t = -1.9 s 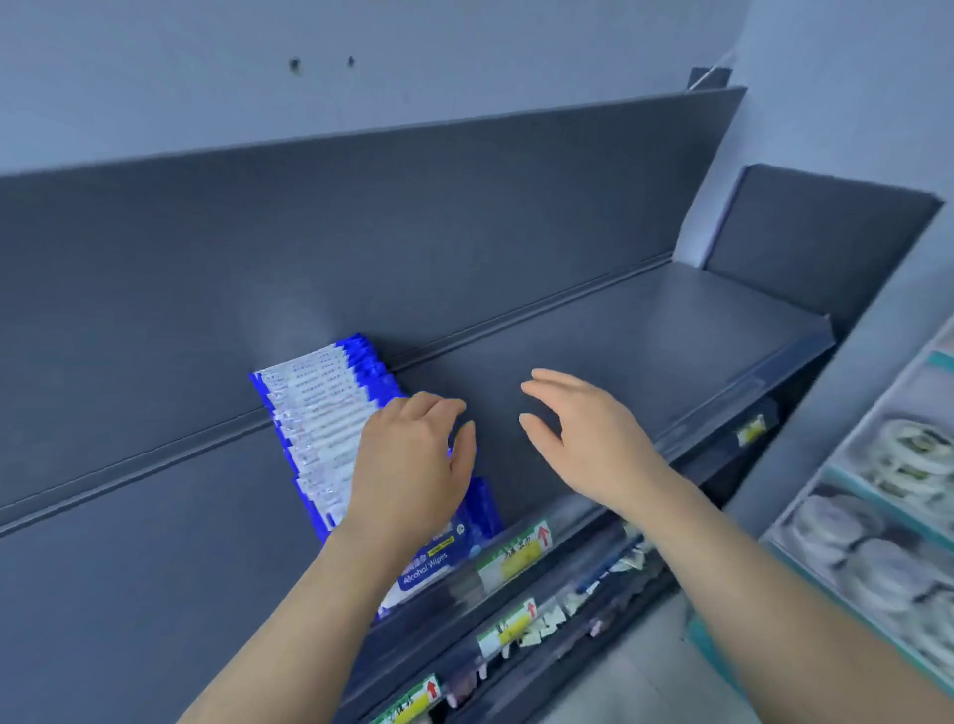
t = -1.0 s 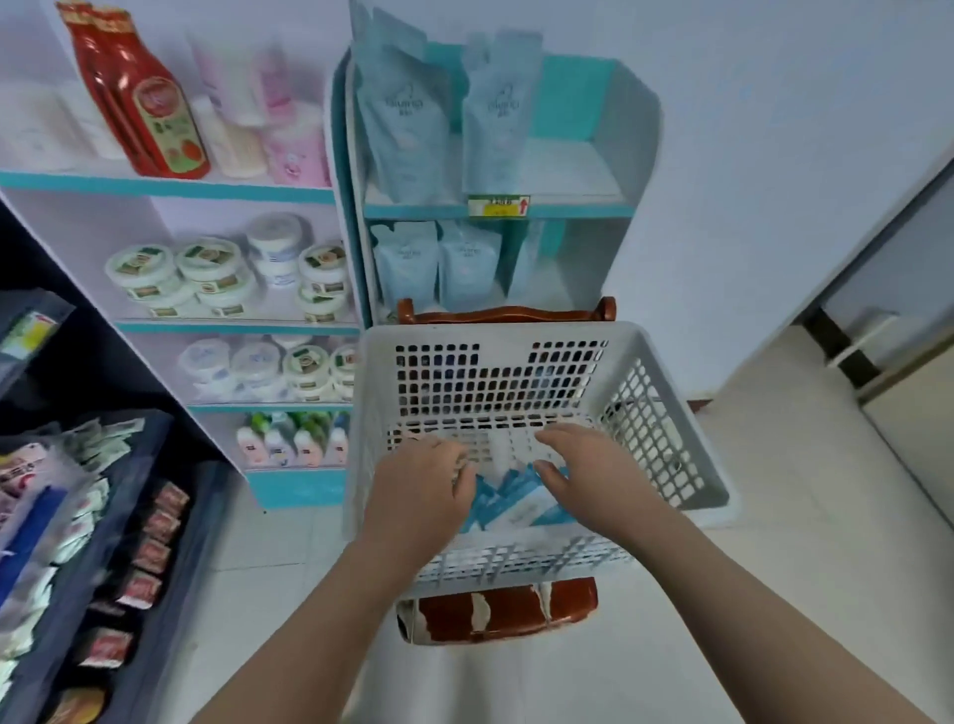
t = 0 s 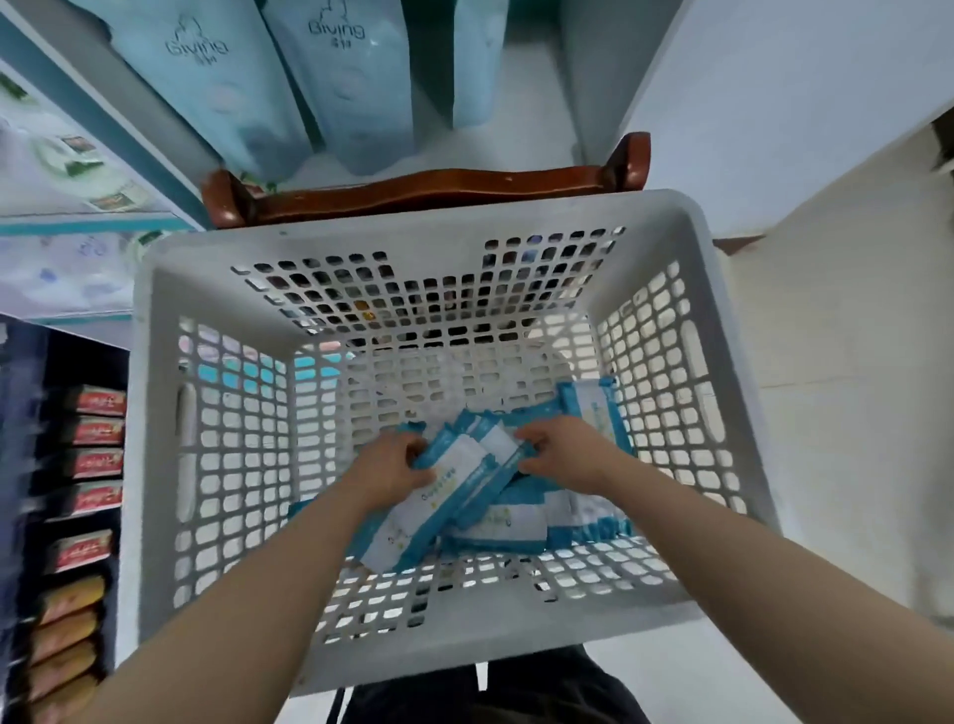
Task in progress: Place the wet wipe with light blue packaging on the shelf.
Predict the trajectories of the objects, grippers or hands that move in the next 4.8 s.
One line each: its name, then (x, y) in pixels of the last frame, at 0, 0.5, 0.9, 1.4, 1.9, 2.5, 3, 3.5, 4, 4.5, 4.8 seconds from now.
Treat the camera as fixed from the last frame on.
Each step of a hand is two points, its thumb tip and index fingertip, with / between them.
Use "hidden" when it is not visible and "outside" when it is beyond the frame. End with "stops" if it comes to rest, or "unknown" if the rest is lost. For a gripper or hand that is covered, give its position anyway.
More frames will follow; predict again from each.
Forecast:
light blue wet wipe packs: (428, 500) (389, 504) (402, 519) (358, 502) (307, 478) (261, 514) hidden hidden hidden hidden hidden
light blue wet wipe packs: (502, 446) (477, 466) (507, 451) (477, 433) (412, 467) (422, 353) outside hidden hidden outside outside
left hand: (434, 473)/(430, 451) (380, 491)/(370, 473) (410, 512)/(403, 480) (364, 491)/(363, 467) (325, 461)/(322, 451) (280, 448)/(287, 435) outside unknown
right hand: (516, 464)/(512, 438) (483, 474)/(496, 447) (525, 458)/(530, 416) (486, 444)/(502, 422) (423, 472)/(444, 430) (436, 329)/(440, 337) outside unknown

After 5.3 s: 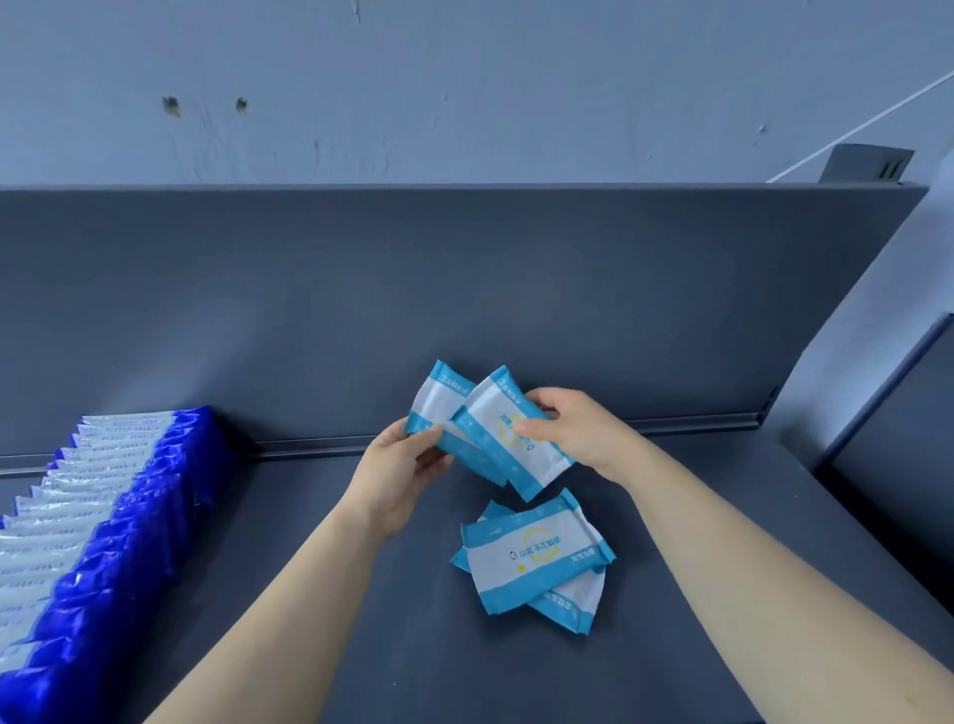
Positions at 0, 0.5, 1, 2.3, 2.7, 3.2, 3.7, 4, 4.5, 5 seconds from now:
light blue wet wipe packs: (492, 431) (485, 436) (490, 433) (479, 413) stops
light blue wet wipe packs: (535, 554) (535, 554) (535, 554) (554, 523) (538, 493) (544, 502) (567, 495) (534, 506) (496, 500) (489, 483)
left hand: (440, 434)/(447, 422) (453, 445)/(449, 434) (457, 447)/(425, 426) (477, 452)/(478, 454) (507, 462)/(508, 473) (494, 462)/(503, 474) (472, 459)/(469, 443) (497, 456)/(490, 458) (479, 507)/(443, 467) (466, 484)/(437, 446)
right hand: (515, 427)/(507, 413) (507, 444)/(504, 412) (527, 474)/(554, 454) (567, 528)/(555, 476) (553, 494)/(566, 459) (569, 505)/(550, 438) (590, 494)/(581, 471) (553, 502)/(550, 465) (507, 492)/(532, 459) (506, 488)/(517, 423)

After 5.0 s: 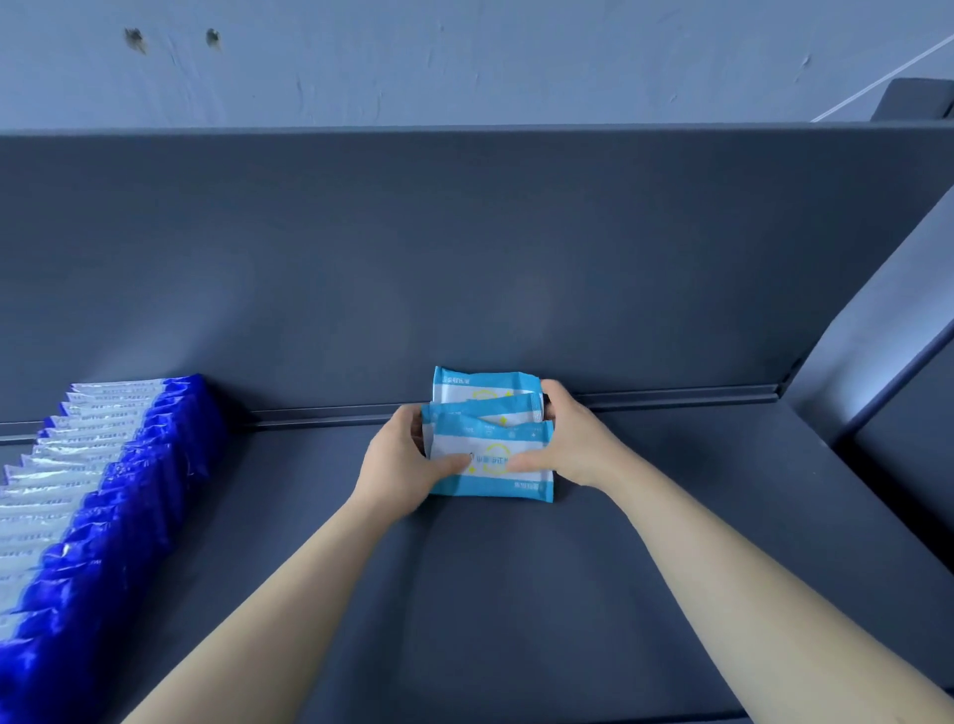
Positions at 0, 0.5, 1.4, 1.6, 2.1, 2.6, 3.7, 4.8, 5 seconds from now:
light blue wet wipe packs: (490, 455) (489, 443) (488, 429) (501, 466) (505, 470) (506, 427) (500, 471) stops
left hand: (467, 457)/(437, 417) (462, 446)/(450, 396) (452, 415)/(420, 376) (441, 430)/(417, 387) (471, 442)/(449, 408) (458, 427)/(451, 427) (487, 432)/(480, 414) unknown
right hand: (507, 461)/(521, 394) (505, 441)/(524, 360) (513, 424)/(533, 395) (533, 436)/(554, 411) (520, 437)/(509, 414) (527, 422)/(522, 407) (568, 437)/(587, 398) unknown

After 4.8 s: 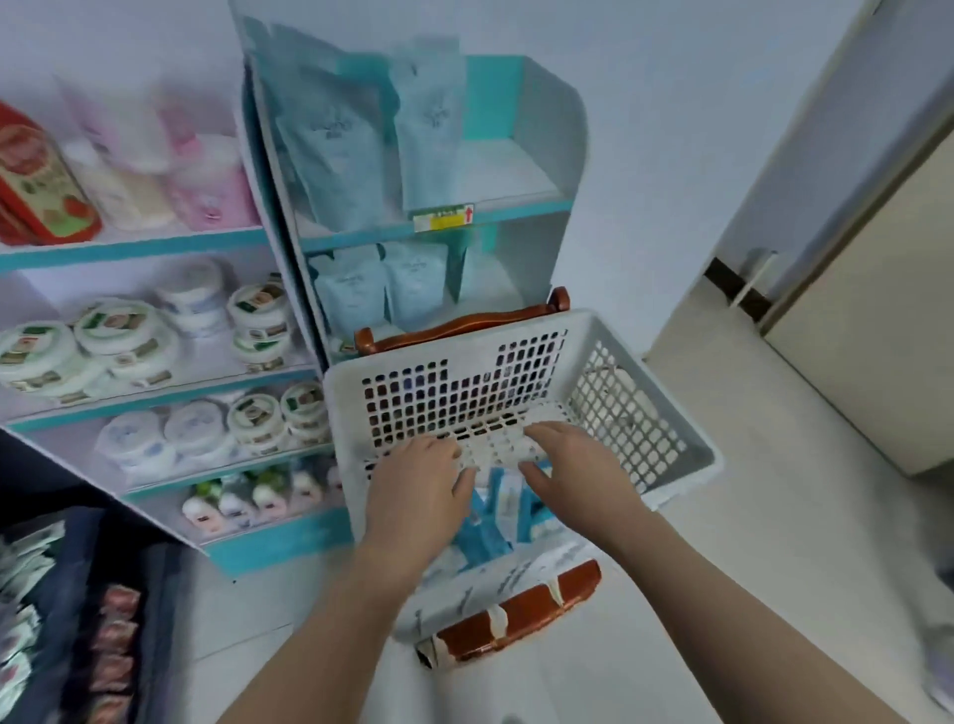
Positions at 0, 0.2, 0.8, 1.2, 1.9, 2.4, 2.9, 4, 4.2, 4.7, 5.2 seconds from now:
light blue wet wipe packs: hidden (498, 531) (477, 532) (472, 534) (493, 518) (435, 466) (151, 461) hidden hidden hidden hidden
light blue wet wipe packs: hidden (525, 492) (513, 493) (506, 504) (533, 479) (504, 441) (276, 345) outside outside outside outside
left hand: (474, 458)/(463, 457) (493, 467)/(480, 464) (478, 514)/(449, 502) (470, 518)/(456, 515) (482, 508)/(475, 506) (428, 462)/(410, 454) (129, 465)/(96, 465) unknown
right hand: (520, 454)/(521, 421) (570, 461)/(567, 434) (521, 476)/(524, 464) (514, 496)/(511, 483) (542, 471)/(548, 468) (518, 434)/(518, 430) (290, 331)/(284, 315) outside outside outside outside

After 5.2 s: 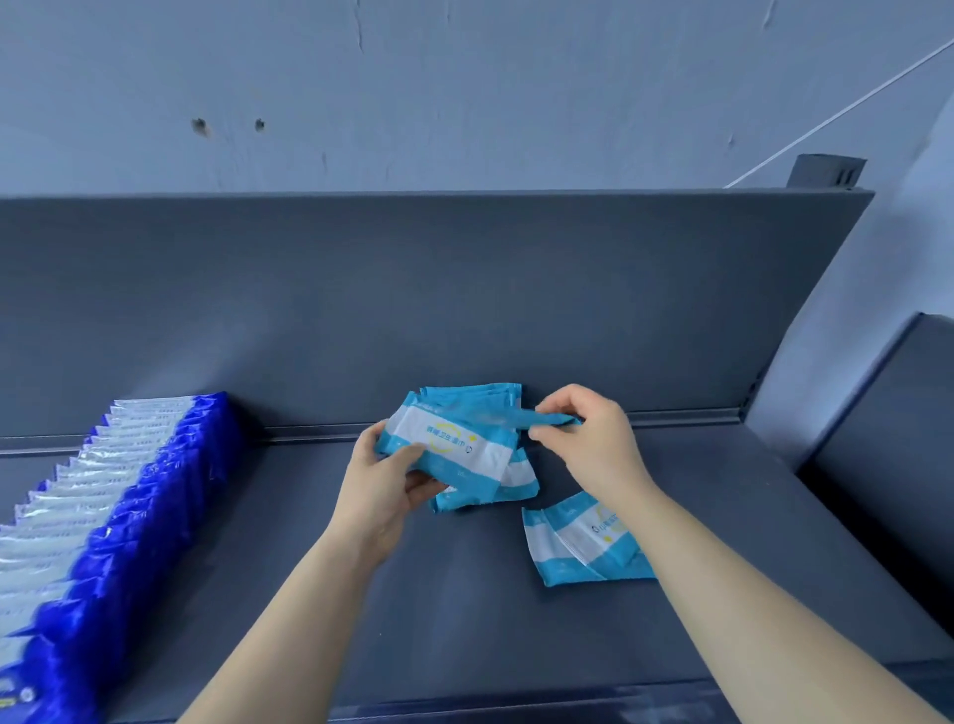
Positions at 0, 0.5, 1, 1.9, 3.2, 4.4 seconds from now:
light blue wet wipe packs: (465, 440) (479, 456) (503, 439) (476, 458) (452, 428) (452, 428)
light blue wet wipe packs: (584, 540) (584, 540) (584, 540) (584, 540) (528, 463) (528, 446)
left hand: (423, 446)/(416, 426) (459, 455)/(437, 442) (429, 403)/(441, 409) (462, 468)/(447, 450) (461, 471)/(451, 456) (429, 480)/(419, 472)
right hand: (540, 429)/(539, 418) (512, 458)/(500, 439) (501, 413)/(504, 375) (491, 480)/(506, 438) (521, 450)/(517, 449) (539, 445)/(541, 432)

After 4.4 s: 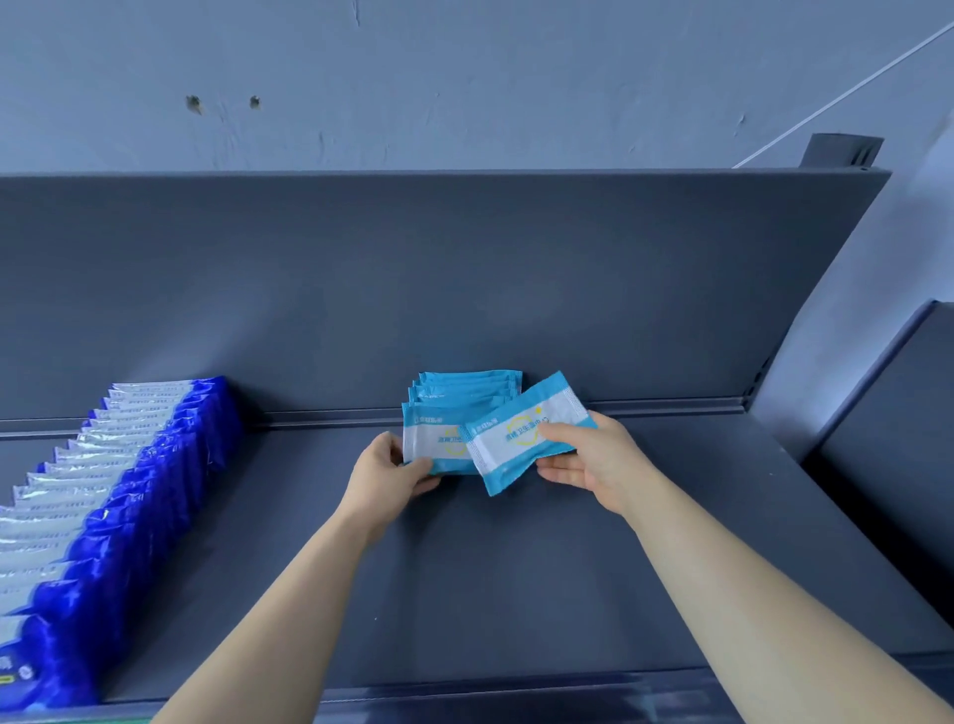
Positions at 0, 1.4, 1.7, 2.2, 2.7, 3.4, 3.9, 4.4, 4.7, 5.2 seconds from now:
light blue wet wipe packs: (526, 433) (475, 469) (475, 469) hidden hidden hidden hidden hidden hidden hidden
left hand: (427, 466)/(417, 458) (439, 457)/(426, 397) (504, 553)/(519, 521) unknown
right hand: (537, 432)/(540, 419) (504, 459)/(547, 409) (580, 574)/(617, 543) unknown

